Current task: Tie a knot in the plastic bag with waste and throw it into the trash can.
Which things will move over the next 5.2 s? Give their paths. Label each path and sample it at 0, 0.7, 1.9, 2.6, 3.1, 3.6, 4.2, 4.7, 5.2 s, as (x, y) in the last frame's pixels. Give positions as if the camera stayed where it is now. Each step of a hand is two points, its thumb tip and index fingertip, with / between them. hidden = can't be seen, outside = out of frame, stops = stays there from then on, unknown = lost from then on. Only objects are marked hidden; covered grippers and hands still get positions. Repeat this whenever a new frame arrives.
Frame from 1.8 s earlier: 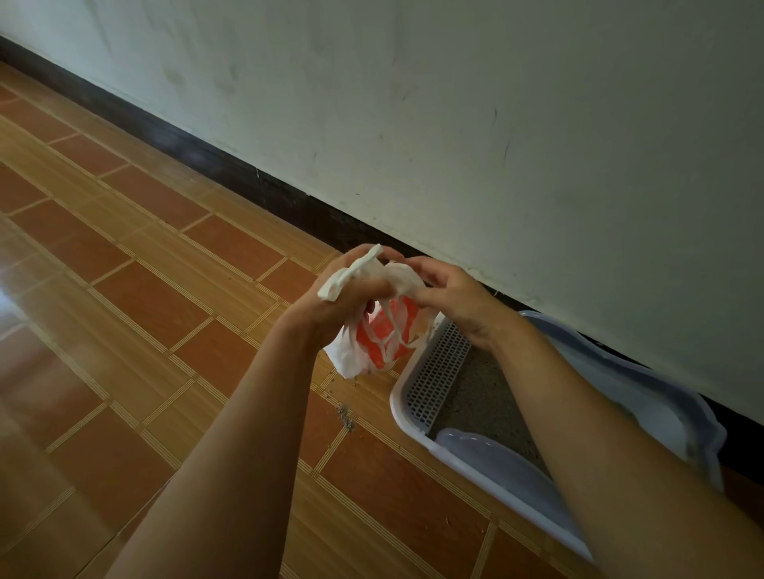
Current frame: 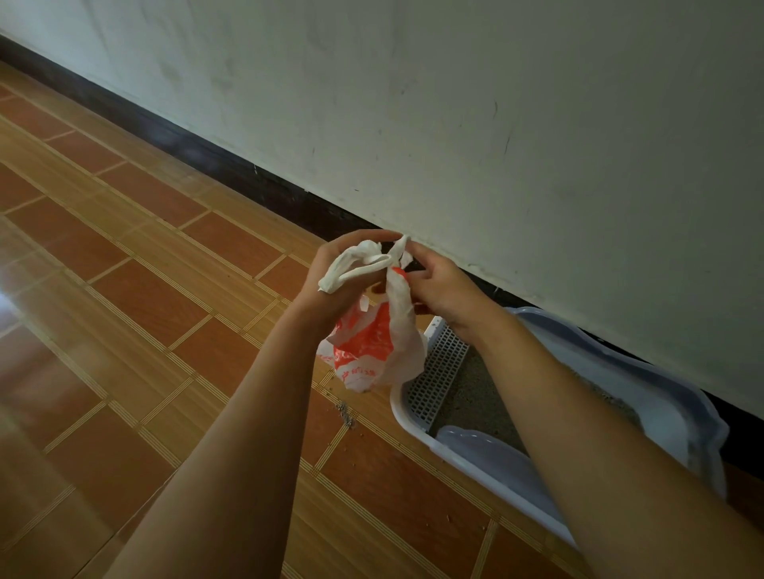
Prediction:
white plastic bag with red print: (374, 334) (390, 318) (401, 320) (401, 321) (399, 329) (380, 306) (382, 273) (393, 169) hidden
left hand: (375, 259)/(387, 253) (343, 223)/(375, 233) (376, 217)/(413, 237) (408, 308)/(408, 266) (398, 277)/(411, 284) (380, 251)/(370, 253) (390, 198)/(388, 194) (399, 60)/(392, 73) unknown
right hand: (384, 267)/(386, 237) (432, 242)/(448, 222) (409, 283)/(468, 227) (402, 259)/(412, 250) (402, 265)/(407, 258) (402, 303)/(402, 274) (386, 256)/(387, 264) (419, 172)/(430, 162) unknown

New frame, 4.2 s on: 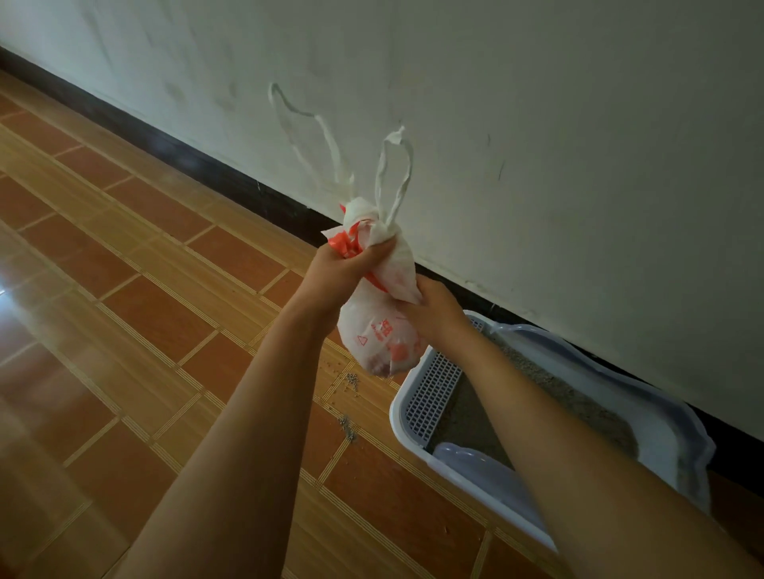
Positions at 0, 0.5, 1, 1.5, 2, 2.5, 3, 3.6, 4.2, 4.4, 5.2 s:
white plastic bag with red print: (380, 304) (386, 220) hidden hidden hidden hidden hidden hidden outside outside outside
left hand: (386, 236)/(384, 232) (390, 129)/(385, 134) unknown
right hand: (384, 287)/(385, 292) (410, 225)/(422, 211) unknown

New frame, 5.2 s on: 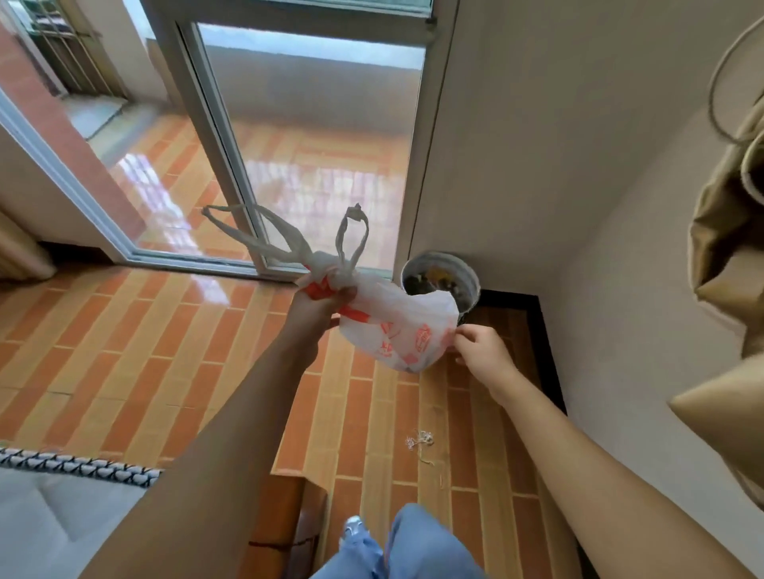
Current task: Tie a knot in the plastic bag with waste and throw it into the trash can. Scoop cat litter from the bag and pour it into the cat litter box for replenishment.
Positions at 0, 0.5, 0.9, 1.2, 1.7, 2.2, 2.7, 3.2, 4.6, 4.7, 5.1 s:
white plastic bag with red print: (392, 319) (427, 242) (449, 224) (448, 235) (438, 276) (432, 278) (430, 282) (430, 282) hidden hidden hidden
left hand: (356, 291)/(353, 273) (406, 206)/(404, 207) (431, 199)/(434, 194) (434, 217)/(436, 211) (431, 262)/(430, 258) (426, 266)/(425, 263) (430, 231)/(426, 226) (473, 206)/(482, 201) outside outside unknown
right hand: (449, 333)/(436, 338) (470, 258)/(462, 261) (479, 241)/(474, 248) (472, 253)/(468, 257) (456, 292)/(450, 295) (452, 290)/(452, 290) (482, 251)/(484, 248) (536, 248)/(544, 244) outside outside unknown

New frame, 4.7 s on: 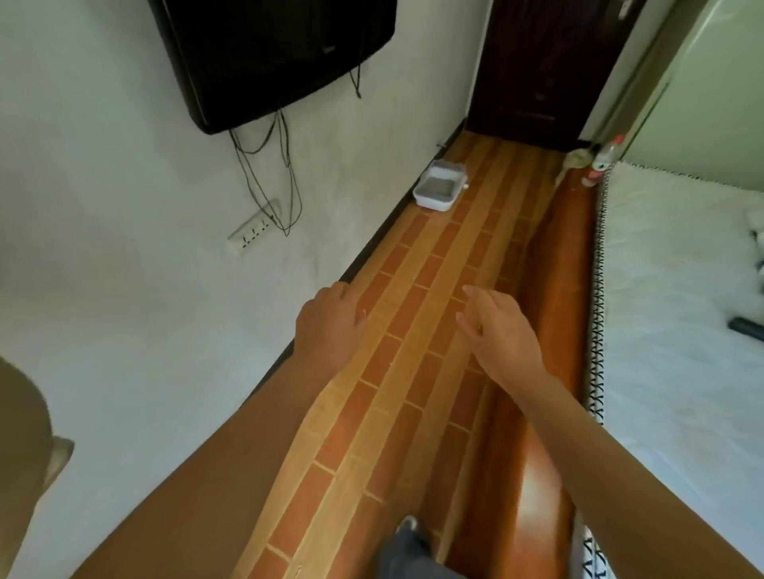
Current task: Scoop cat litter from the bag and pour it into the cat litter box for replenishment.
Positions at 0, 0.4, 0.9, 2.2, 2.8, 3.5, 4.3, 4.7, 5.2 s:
left hand: (361, 302)/(359, 285) (427, 236)/(427, 218) (454, 206)/(455, 192) (511, 97)/(510, 92) (505, 81)/(502, 78) (548, 63)/(550, 60) (580, 62)/(581, 63) (587, 64)/(588, 65) (595, 71)/(594, 71)
right hand: (461, 313)/(464, 291) (525, 245)/(528, 229) (555, 216)/(556, 206) (572, 103)/(575, 102) (566, 81)/(569, 83) (594, 68)/(597, 69) (618, 69)/(621, 72) (619, 72)/(623, 75) (632, 74)/(632, 77)

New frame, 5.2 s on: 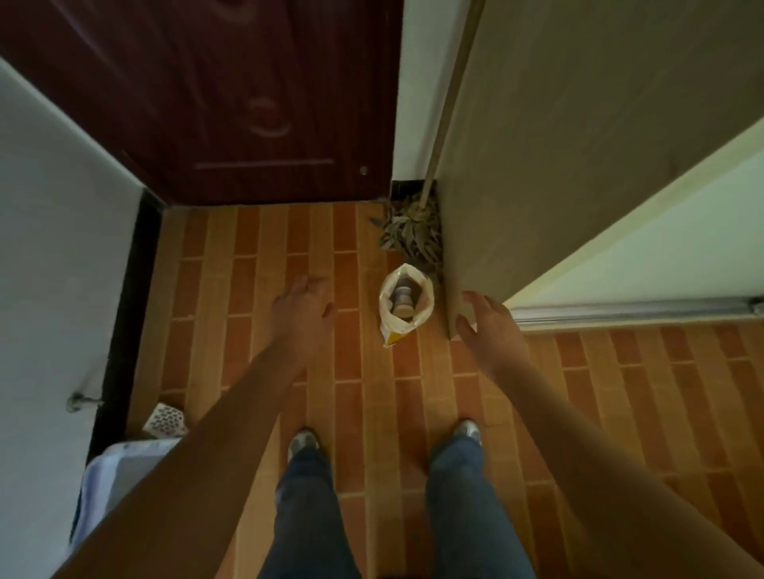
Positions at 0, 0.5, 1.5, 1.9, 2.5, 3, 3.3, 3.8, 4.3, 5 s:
paper cup: (403, 301) (403, 301) (402, 305) (402, 304) (399, 302) (400, 296) (399, 298) (396, 305) (390, 316) (399, 319)
left hand: (330, 300)/(328, 278) (367, 321)/(351, 294) (394, 308)/(384, 305) (391, 312)/(381, 305) (391, 319)/(380, 308) stops
right hand: (459, 310)/(463, 291) (456, 299)/(454, 277) (403, 302)/(400, 291) (400, 305)/(399, 296) (396, 313)/(397, 283) (399, 307)/(402, 280) (399, 307)/(403, 280) (393, 317)/(400, 290) (387, 327)/(387, 305) (392, 313)/(394, 314)

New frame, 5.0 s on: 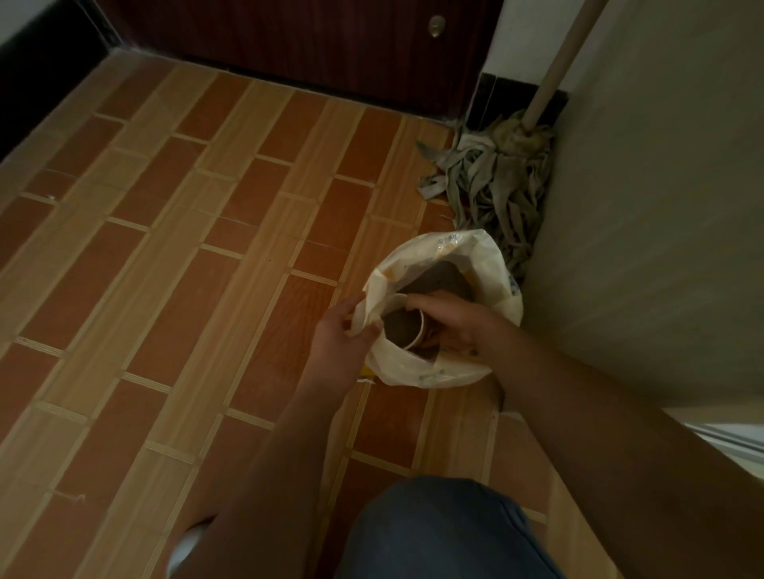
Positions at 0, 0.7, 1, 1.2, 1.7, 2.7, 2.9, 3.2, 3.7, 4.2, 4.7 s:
paper cup: (405, 322) (425, 286) (431, 277) (431, 272) (396, 206) outside outside outside outside outside outside
left hand: (376, 318)/(367, 288) (379, 308)/(378, 282) (378, 305)/(371, 277) (381, 306)/(373, 279) (310, 304)/(313, 273) outside outside outside outside outside outside
right hand: (395, 303)/(398, 310) (438, 259)/(435, 271) (449, 248)/(441, 261) (452, 242)/(440, 258) (412, 162)/(406, 180) outside outside outside outside outside outside

